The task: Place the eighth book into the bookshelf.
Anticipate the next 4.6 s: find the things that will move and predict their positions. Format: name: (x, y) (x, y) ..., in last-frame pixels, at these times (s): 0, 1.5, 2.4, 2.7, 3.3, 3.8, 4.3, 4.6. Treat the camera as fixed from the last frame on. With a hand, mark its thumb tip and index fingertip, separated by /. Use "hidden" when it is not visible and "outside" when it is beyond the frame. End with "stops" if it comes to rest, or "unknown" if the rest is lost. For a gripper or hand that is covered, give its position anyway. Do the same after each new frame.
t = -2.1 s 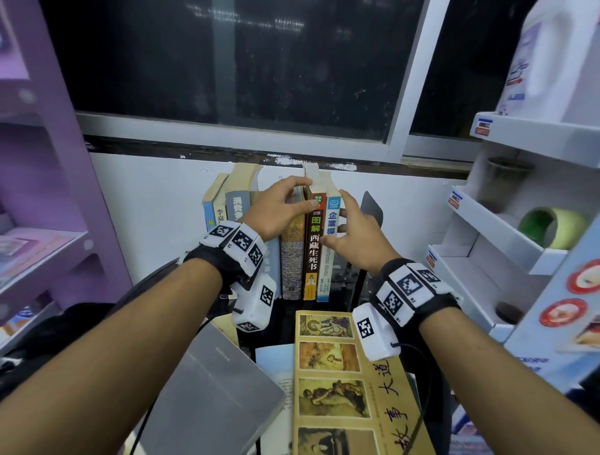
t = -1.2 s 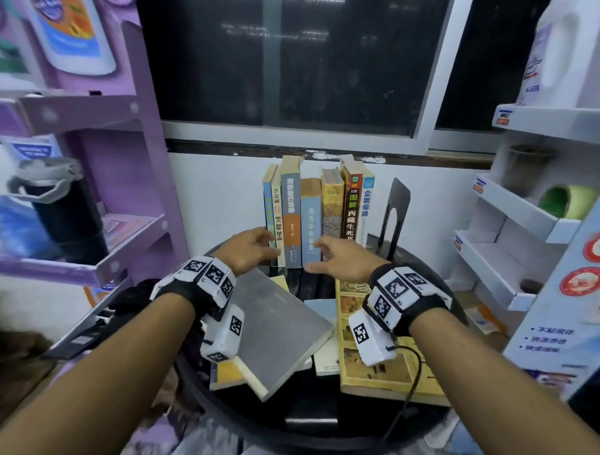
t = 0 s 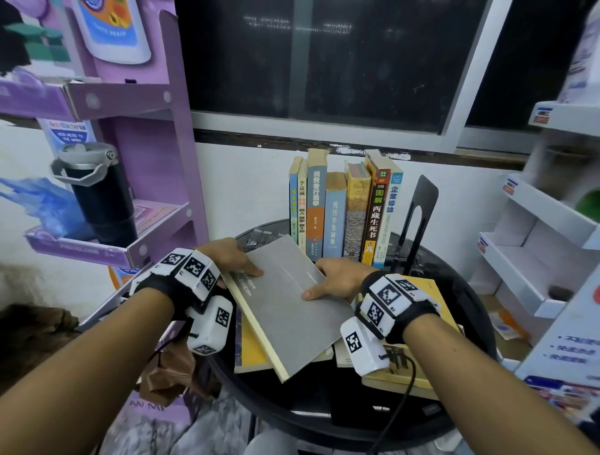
grey paperback book: (286, 305) (410, 255) (442, 268) (447, 266) (449, 245) (426, 218) (405, 219) (403, 224)
left hand: (262, 273)/(246, 272) (410, 200)/(406, 207) (438, 210)/(433, 199) (442, 214)/(435, 190) (429, 183)/(428, 162) (396, 177)/(387, 152) (388, 185)/(385, 155) (388, 184)/(384, 155)
right hand: (300, 294)/(308, 279) (420, 238)/(451, 209) (442, 242)/(450, 209) (470, 244)/(461, 212) (475, 208)/(473, 197) (440, 188)/(438, 181) (404, 188)/(403, 178) (395, 196)/(396, 182)

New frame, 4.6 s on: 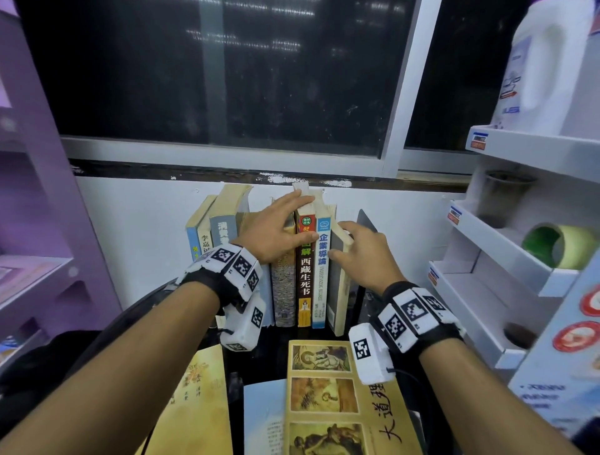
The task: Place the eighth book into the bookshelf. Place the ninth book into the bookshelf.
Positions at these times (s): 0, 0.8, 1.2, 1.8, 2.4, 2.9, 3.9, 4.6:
grey paperback book: (339, 280) (334, 271) (327, 268) (325, 270) (364, 281) stops
yellow book with four cover pictures: (345, 413) (345, 413) (345, 413) (345, 413) (345, 413) (345, 413) (348, 400) (346, 318)
left hand: (317, 232)/(311, 194) (319, 239)/(312, 195) (319, 239)/(311, 196) (318, 239)/(310, 195) (301, 248)/(299, 216) (311, 334)/(299, 316) (324, 370)/(302, 351) (318, 298)/(295, 257)
right hand: (326, 246)/(328, 226) (328, 293)/(327, 240) (327, 290)/(326, 239) (325, 292)/(327, 239) (344, 317)/(354, 280) (362, 369)/(381, 350) (362, 397)/(371, 385) (375, 303)/(401, 268)

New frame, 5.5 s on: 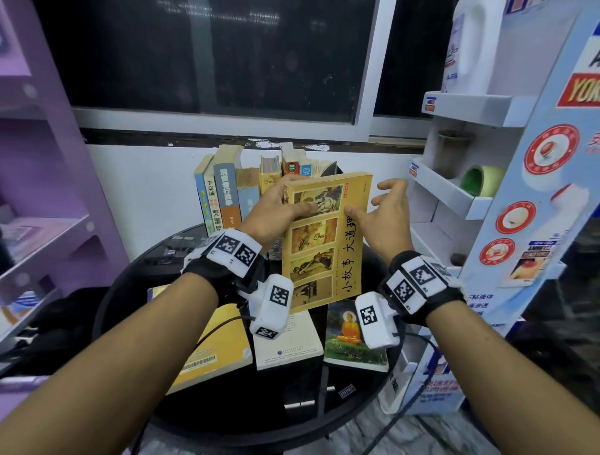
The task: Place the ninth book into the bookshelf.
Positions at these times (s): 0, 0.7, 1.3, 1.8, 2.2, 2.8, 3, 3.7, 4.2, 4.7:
yellow book with four cover pictures: (324, 241) (312, 242) (318, 239) (316, 239) (343, 227) (341, 208) (337, 200) (326, 203) stops
left hand: (316, 208)/(312, 185) (299, 188)/(313, 182) (308, 185)/(301, 170) (311, 184)/(300, 168) (295, 152)/(284, 131) (303, 168)/(290, 140) (303, 175)/(292, 146) (305, 176)/(296, 151) stops
right hand: (348, 204)/(377, 184) (295, 220)/(316, 180) (324, 214)/(328, 186) (321, 197)/(325, 180) (351, 175)/(357, 161) (342, 168)/(349, 153) (336, 164)/(344, 150) (314, 156)/(325, 153) (315, 202)/(322, 156) (319, 202)/(324, 155)

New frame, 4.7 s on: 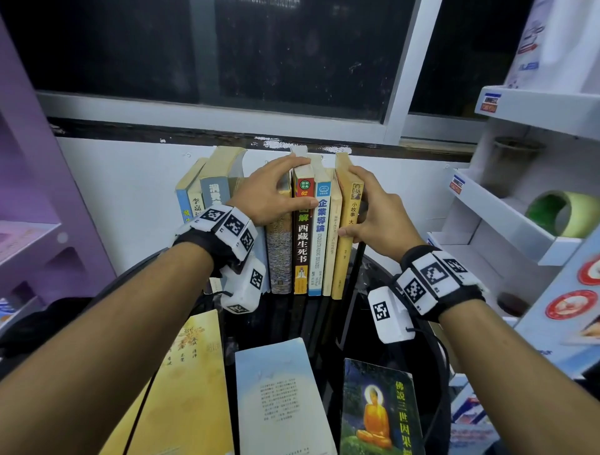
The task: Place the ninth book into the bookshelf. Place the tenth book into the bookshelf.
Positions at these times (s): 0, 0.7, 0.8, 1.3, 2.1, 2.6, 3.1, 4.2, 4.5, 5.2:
yellow book with four cover pictures: (347, 228) (340, 227) (340, 228) (340, 227) (343, 246) (346, 236) stops
thin pale blue booklet: (281, 402) (281, 402) (281, 402) (281, 402) (281, 402) (281, 402) (281, 405) (281, 349) (288, 331) (332, 310)
left hand: (317, 198)/(308, 161) (316, 199)/(306, 161) (316, 200)/(306, 161) (319, 200)/(307, 162) (290, 233)/(288, 202) (279, 352)/(276, 319) (264, 389)/(268, 338) (267, 304)/(271, 284) (277, 287)/(284, 280) (322, 255)/(326, 248)
right hand: (339, 230)/(349, 168) (331, 231)/(338, 169) (331, 232)/(338, 170) (329, 228)/(343, 167) (332, 250)/(344, 200) (286, 347)/(303, 300) (281, 386)/(299, 340) (284, 317)/(303, 280) (269, 344)/(291, 273) (334, 301)/(337, 258)

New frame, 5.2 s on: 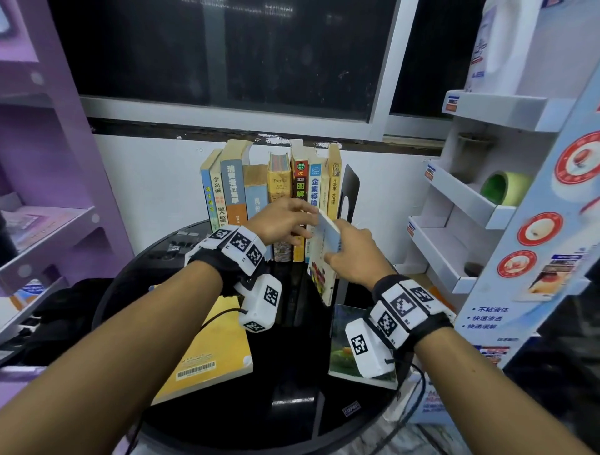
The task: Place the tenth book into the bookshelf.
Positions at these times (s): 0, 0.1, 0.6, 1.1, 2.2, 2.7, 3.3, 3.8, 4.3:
thin pale blue booklet: (323, 257) (333, 256) (354, 242) (345, 223) (335, 228) stops
small green book with Buddha cover: (349, 349) (349, 349) (349, 349) (349, 349) (349, 349) (349, 349) (349, 349) (349, 349) (361, 343)
left hand: (315, 216)/(319, 213) (313, 198)/(319, 193) (330, 168)/(323, 143) (334, 176)/(330, 146) (333, 178)/(330, 155) (333, 179)/(332, 155) (335, 210)/(340, 190) (357, 306)/(352, 283) (352, 340)/(350, 303)
right hand: (326, 252)/(328, 222) (335, 251)/(337, 227) (356, 233)/(360, 220) (342, 217)/(342, 199) (332, 231)/(330, 208) (329, 231)/(329, 208) (349, 269)/(353, 250) (365, 323)/(370, 297) (372, 343)/(372, 311)

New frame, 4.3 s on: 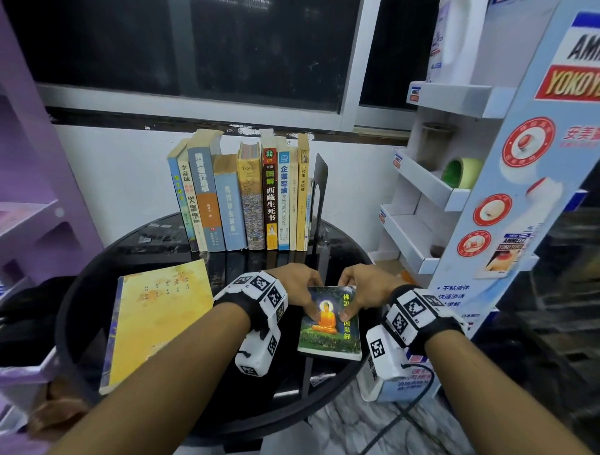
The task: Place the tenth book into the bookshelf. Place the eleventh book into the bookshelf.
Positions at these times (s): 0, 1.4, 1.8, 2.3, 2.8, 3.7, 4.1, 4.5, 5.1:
small green book with Buddha cover: (330, 322) (319, 259) (330, 240) (321, 219) (316, 210) (310, 220) (310, 221) (311, 221) (311, 215)
left hand: (321, 319)/(321, 285) (315, 223)/(320, 228) (319, 204)/(323, 198) (307, 163)/(302, 132) (301, 171)/(296, 145) (302, 170)/(296, 147) (302, 171)/(296, 145) (301, 170)/(296, 143) (284, 170)/(285, 147)
right hand: (340, 320)/(341, 291) (307, 266)/(310, 227) (328, 235)/(327, 216) (320, 218)/(321, 199) (308, 212)/(313, 190) (307, 223)/(305, 193) (309, 225)/(303, 200) (308, 225)/(307, 212) (314, 213)/(316, 210)

